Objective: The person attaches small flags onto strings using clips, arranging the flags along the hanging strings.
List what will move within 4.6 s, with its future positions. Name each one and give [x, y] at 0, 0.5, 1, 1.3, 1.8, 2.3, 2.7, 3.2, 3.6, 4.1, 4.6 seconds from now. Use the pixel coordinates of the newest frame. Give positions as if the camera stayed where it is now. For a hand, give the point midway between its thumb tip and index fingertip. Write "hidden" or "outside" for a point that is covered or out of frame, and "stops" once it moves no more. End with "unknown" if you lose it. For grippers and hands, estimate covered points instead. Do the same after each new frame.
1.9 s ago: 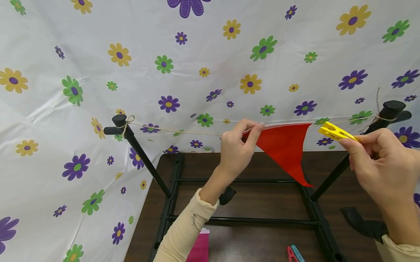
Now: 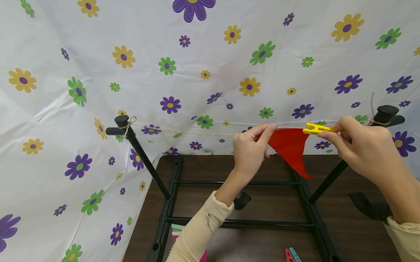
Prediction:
red triangular flag: [291, 146] [294, 144] [295, 144] [295, 145] [296, 147] [298, 149] [295, 150] [296, 149] [305, 154] [303, 154] [300, 154]
right hand: [336, 137] [335, 135] [335, 135] [334, 136] [334, 137] [334, 136] [329, 128] [333, 118] [335, 119] [333, 120] [338, 115]

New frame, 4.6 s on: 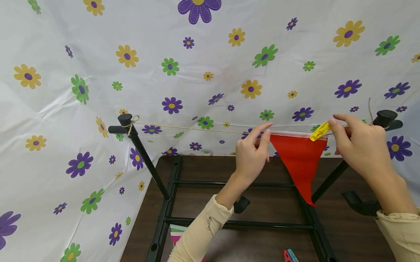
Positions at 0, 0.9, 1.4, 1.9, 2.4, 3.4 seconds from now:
red triangular flag: [301, 156] [302, 145] stops
yellow clothespin: [320, 131] [319, 142] stops
left hand: [275, 129] [273, 129] [270, 132] [256, 139] [245, 153] [224, 218]
right hand: [339, 119] [343, 120] [337, 126] [329, 138] [309, 159] [285, 220]

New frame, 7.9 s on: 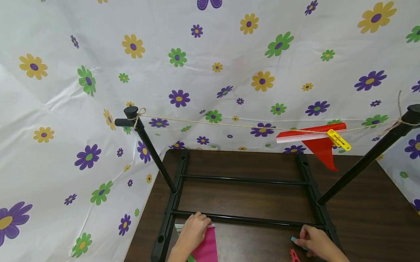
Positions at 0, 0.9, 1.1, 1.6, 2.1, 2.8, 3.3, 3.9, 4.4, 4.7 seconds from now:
pink triangular flag: [206, 246] [208, 246] [207, 245] [208, 244] [209, 242] [210, 240] [212, 238] [216, 235] stops
light blue clothespin: [296, 240] [295, 245] [295, 246] [294, 243] [294, 241] [293, 239] [295, 233] [293, 230] [297, 230] [297, 227]

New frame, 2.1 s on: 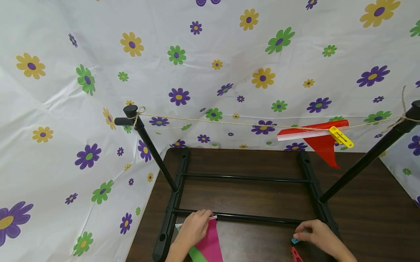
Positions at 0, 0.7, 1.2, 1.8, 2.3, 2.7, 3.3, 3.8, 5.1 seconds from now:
pink triangular flag: [211, 240] [211, 239] [214, 236] [218, 233] [218, 233] [218, 231] [219, 228] [217, 227] [221, 217]
light blue clothespin: [296, 239] [294, 237] [296, 231] [295, 228] [298, 228] [298, 225] [297, 223] [295, 223] [292, 217]
left hand: [213, 220] [212, 219] [213, 221] [213, 221] [213, 221] [214, 220] [215, 216] [213, 213] [214, 204]
right hand: [298, 236] [299, 234] [299, 234] [299, 229] [299, 228] [299, 226] [298, 223] stops

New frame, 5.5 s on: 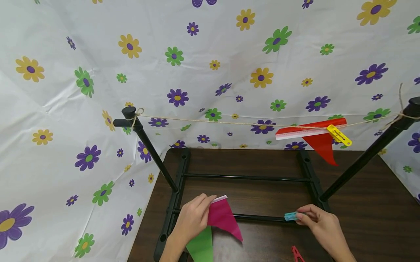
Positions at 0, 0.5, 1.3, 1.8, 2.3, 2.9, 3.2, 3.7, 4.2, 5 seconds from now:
pink triangular flag: [222, 217] [221, 215] [221, 207] [219, 203] [221, 194] [228, 189] [233, 186] [237, 177] [237, 167] [239, 152]
light blue clothespin: [293, 216] [294, 212] [298, 208] [303, 205] [305, 206] [308, 199] [308, 194] [311, 187] [313, 176] [309, 157]
left hand: [214, 203] [216, 204] [216, 197] [215, 199] [213, 189] [218, 182] [223, 176] [224, 165] [221, 154] [217, 141]
right hand: [300, 216] [305, 213] [311, 210] [318, 209] [323, 211] [328, 203] [326, 196] [331, 191] [333, 179] [331, 157]

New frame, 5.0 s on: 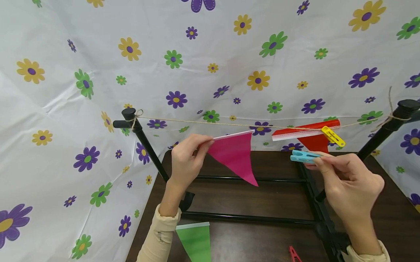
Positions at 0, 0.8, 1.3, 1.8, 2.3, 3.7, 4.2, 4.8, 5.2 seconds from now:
pink triangular flag: [236, 153] [241, 148] [244, 142] [245, 141] [245, 140] [246, 143] stops
light blue clothespin: [304, 157] [290, 134] [281, 126] [279, 122] [276, 123] [269, 116] [264, 124] [275, 115] [271, 119]
left hand: [216, 142] [224, 129] [229, 121] [229, 118] [227, 115] [230, 116] [231, 118] [232, 120] [234, 122]
right hand: [325, 157] [310, 132] [296, 124] [296, 118] [292, 121] [283, 114] [276, 125] [291, 112] [287, 116]

